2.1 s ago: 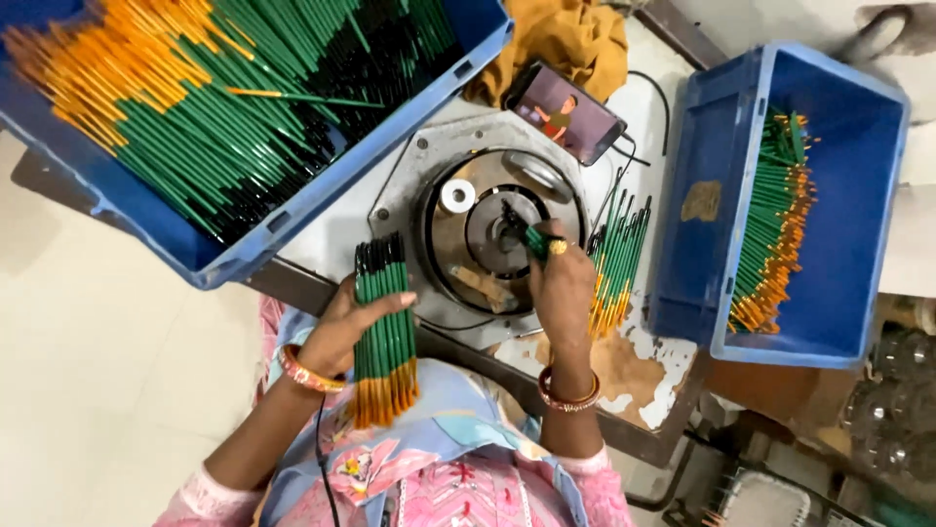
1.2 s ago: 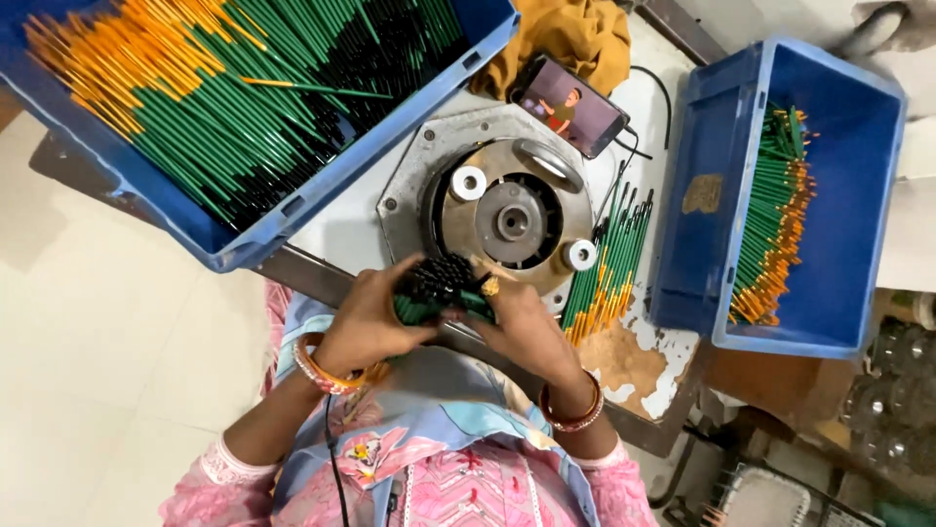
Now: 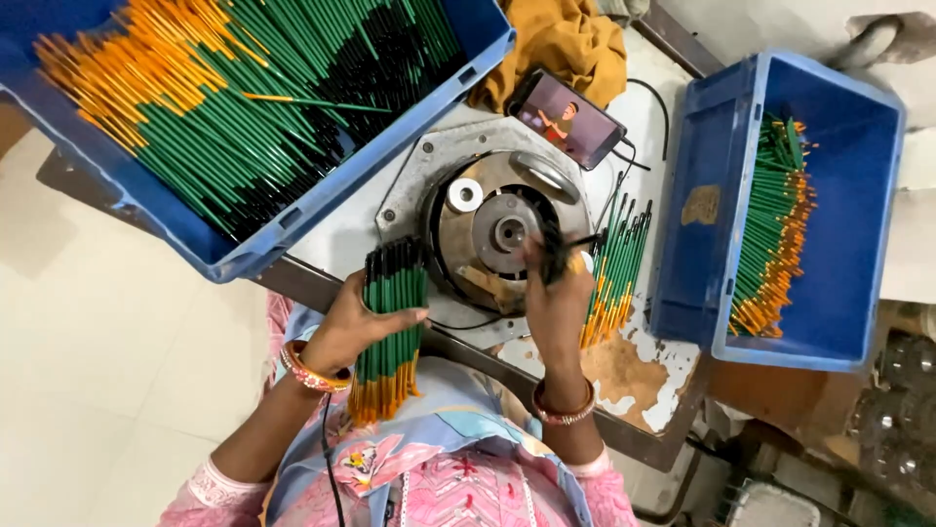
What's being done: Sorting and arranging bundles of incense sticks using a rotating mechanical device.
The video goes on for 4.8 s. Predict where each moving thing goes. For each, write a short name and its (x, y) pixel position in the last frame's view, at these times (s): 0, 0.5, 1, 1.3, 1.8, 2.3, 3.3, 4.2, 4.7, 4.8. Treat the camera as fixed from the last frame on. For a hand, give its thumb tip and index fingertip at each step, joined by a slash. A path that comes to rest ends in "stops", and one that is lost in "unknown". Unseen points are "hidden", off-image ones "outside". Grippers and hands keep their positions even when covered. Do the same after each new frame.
large bundle of green sticks with orange tips: (390, 329) (385, 325) (386, 321) (389, 325) (387, 327) (387, 325) (393, 328) (402, 314) (393, 324) (389, 325)
small bunch of green sticks with orange tips: (554, 258) (631, 284) (532, 248) (536, 244) (639, 267) (535, 239) (595, 269) (545, 281) (566, 254) (538, 243)
left hand: (422, 315)/(416, 293) (401, 280)/(403, 267) (410, 295)/(405, 285) (416, 314)/(410, 296) (414, 303)/(409, 291) (411, 297)/(407, 288) (411, 290)/(415, 287) (436, 327)/(430, 272) (416, 299)/(413, 300) (417, 302)/(414, 286)
right hand: (521, 259)/(538, 241) (599, 254)/(604, 251) (526, 260)/(541, 233) (526, 248)/(541, 230) (602, 253)/(611, 251) (532, 252)/(546, 226) (571, 256)/(584, 250) (518, 273)/(524, 262) (556, 262)/(568, 250) (536, 252)/(552, 237)

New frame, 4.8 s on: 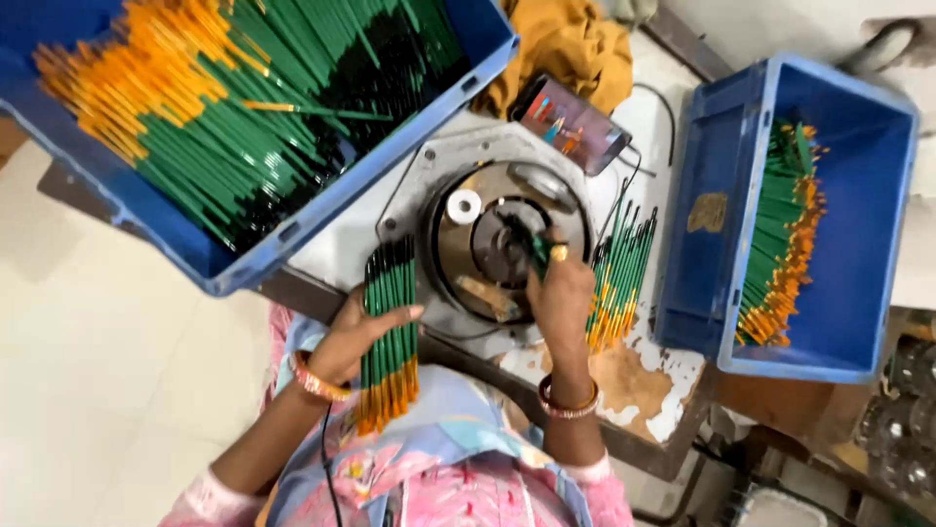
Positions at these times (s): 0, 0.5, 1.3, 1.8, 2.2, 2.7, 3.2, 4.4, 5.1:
large bundle of green sticks with orange tips: (389, 332) (388, 336) (389, 336) (387, 329) (410, 321) (394, 334) (387, 326) (365, 321) (404, 327)
small bunch of green sticks with orange tips: (537, 249) (524, 250) (540, 258) (528, 252) (490, 313) (555, 258) (538, 254) (658, 310) (765, 266)
left hand: (417, 310)/(414, 293) (413, 318)/(414, 304) (421, 310)/(414, 307) (414, 318)/(412, 306) (436, 340)/(437, 297) (420, 318)/(414, 313) (410, 314)/(408, 298) (386, 322)/(384, 308) (432, 323)/(430, 306)
right hand: (535, 258)/(551, 242) (521, 257)/(540, 239) (548, 272)/(557, 245) (522, 265)/(539, 241) (479, 309)/(485, 288) (549, 267)/(561, 245) (528, 257)/(549, 239) (639, 318)/(650, 303) (758, 258)/(766, 240)

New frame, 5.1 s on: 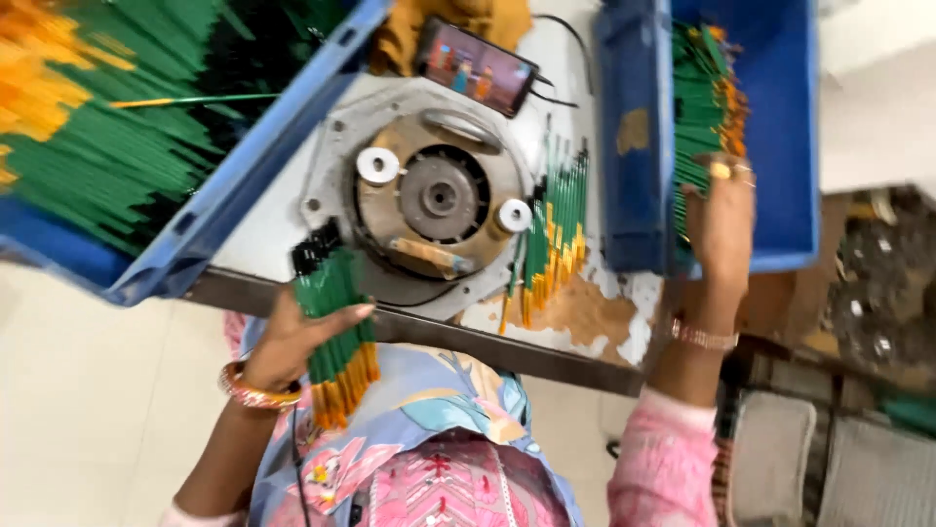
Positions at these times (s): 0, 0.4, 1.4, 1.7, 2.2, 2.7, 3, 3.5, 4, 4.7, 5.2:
large bundle of green sticks with orange tips: (335, 322) (363, 326) (328, 323) (334, 323) (357, 324) (323, 327) (323, 322) (333, 326) (355, 329) (324, 322) (320, 336)
small bunch of green sticks with orange tips: hidden (450, 307) (471, 213) (513, 226) (479, 280) (476, 215) (473, 212) (442, 278) (480, 280) (480, 216) (499, 214)
left hand: (364, 312)/(360, 294) (399, 343)/(388, 300) (346, 304)/(350, 294) (368, 323)/(362, 291) (391, 333)/(373, 288) (348, 313)/(343, 304) (346, 306)/(339, 296) (367, 338)/(356, 301) (387, 346)/(385, 300) (349, 305)/(344, 293) (352, 323)/(348, 305)
right hand: (691, 184)/(695, 163) (460, 289)/(462, 285) (468, 209)/(474, 214) (504, 223)/(489, 225) (474, 287)/(470, 285) (462, 210)/(472, 207) (463, 212)/(475, 212) (427, 266)/(432, 252) (450, 283)/(455, 270) (466, 214)/(475, 213) (469, 208)/(467, 208)

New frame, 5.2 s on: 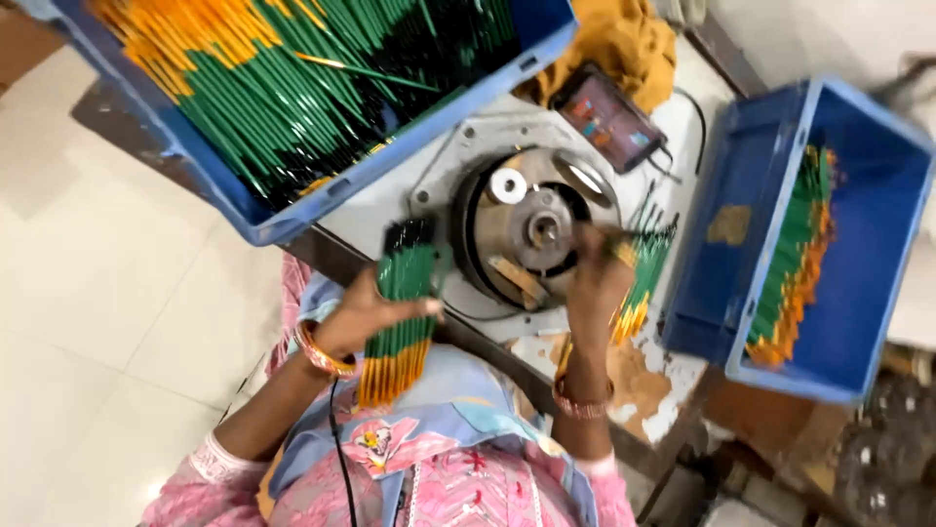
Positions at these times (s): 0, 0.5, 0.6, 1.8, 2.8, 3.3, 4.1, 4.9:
large bundle of green sticks with orange tips: (401, 310) (406, 301) (404, 301) (420, 302) (406, 297) (417, 302) (412, 299) (411, 296)
small bunch of green sticks with orange tips: (603, 249) (691, 289) (665, 292) (603, 291) (564, 236) (617, 301) (563, 243) (687, 281)
left hand: (434, 308)/(433, 289) (429, 283)/(430, 264) (429, 290)/(431, 272) (453, 300)/(450, 281) (432, 286)/(430, 269) (451, 302)/(440, 285) (439, 277)/(434, 264) (440, 286)/(437, 275)
right hand: (575, 235)/(572, 234) (663, 268)/(656, 272) (633, 271)/(632, 266) (573, 285)/(571, 275) (559, 239)/(575, 219) (584, 291)/(590, 287) (555, 243)/(571, 232) (643, 271)/(637, 274)

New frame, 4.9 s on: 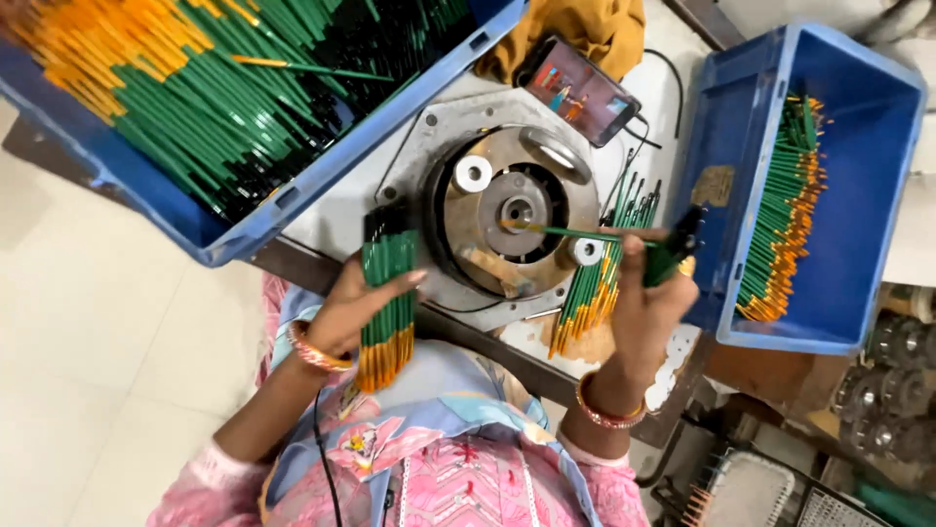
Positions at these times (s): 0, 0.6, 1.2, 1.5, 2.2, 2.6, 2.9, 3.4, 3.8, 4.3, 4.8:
large bundle of green sticks with orange tips: (388, 297) (387, 296) (421, 303) (390, 300) (388, 295) (404, 301) (420, 308) (395, 298) (403, 310) (425, 322) (397, 304)
small bunch of green sticks with orange tips: (665, 256) (545, 224) (489, 300) (670, 285) (540, 230) (564, 250) (537, 253) (510, 309) (539, 300) (505, 318) (561, 243)
left hand: (416, 284)/(413, 273) (413, 282)/(406, 273) (449, 321)/(448, 284) (414, 285)/(417, 268) (418, 288)/(406, 277) (437, 294)/(432, 273) (452, 312)/(446, 283) (417, 290)/(419, 279) (438, 322)/(430, 311) (454, 356)/(460, 313) (425, 298)/(422, 279)
right hand: (619, 251)/(615, 254) (535, 233)/(548, 218) (465, 307)/(477, 288) (627, 249)/(624, 242) (536, 241)/(551, 223) (553, 241)/(552, 250) (510, 237)/(509, 258) (506, 289)/(496, 294) (502, 301)/(496, 299) (491, 324)/(489, 310) (553, 244)/(563, 229)

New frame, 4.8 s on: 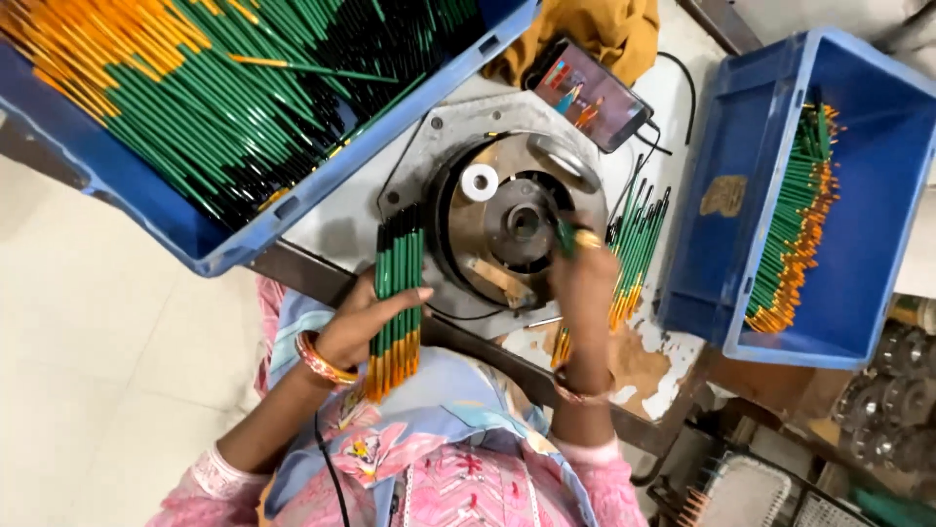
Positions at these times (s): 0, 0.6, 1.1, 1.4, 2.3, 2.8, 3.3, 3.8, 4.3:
large bundle of green sticks with orange tips: (398, 302) (383, 291) (398, 300) (393, 296) (396, 296) (392, 293) (383, 287) (420, 297) (401, 299)
small bunch of green sticks with orange tips: (566, 237) (537, 220) (583, 279) (592, 245) (552, 272) (647, 268) (543, 220) (498, 298) (550, 227)
left hand: (426, 296)/(423, 275) (406, 285)/(407, 274) (430, 306)/(427, 279) (419, 293)/(416, 289) (428, 315)/(420, 291) (419, 285)/(418, 278) (400, 264)/(400, 255) (443, 326)/(446, 284) (432, 290)/(424, 273)
right hand: (558, 239)/(568, 224) (536, 229)/(547, 208) (558, 273)/(560, 262) (573, 243)/(588, 235) (546, 251)/(558, 241) (607, 243)/(611, 240) (532, 222)/(553, 211) (467, 304)/(483, 292) (557, 244)/(571, 248)

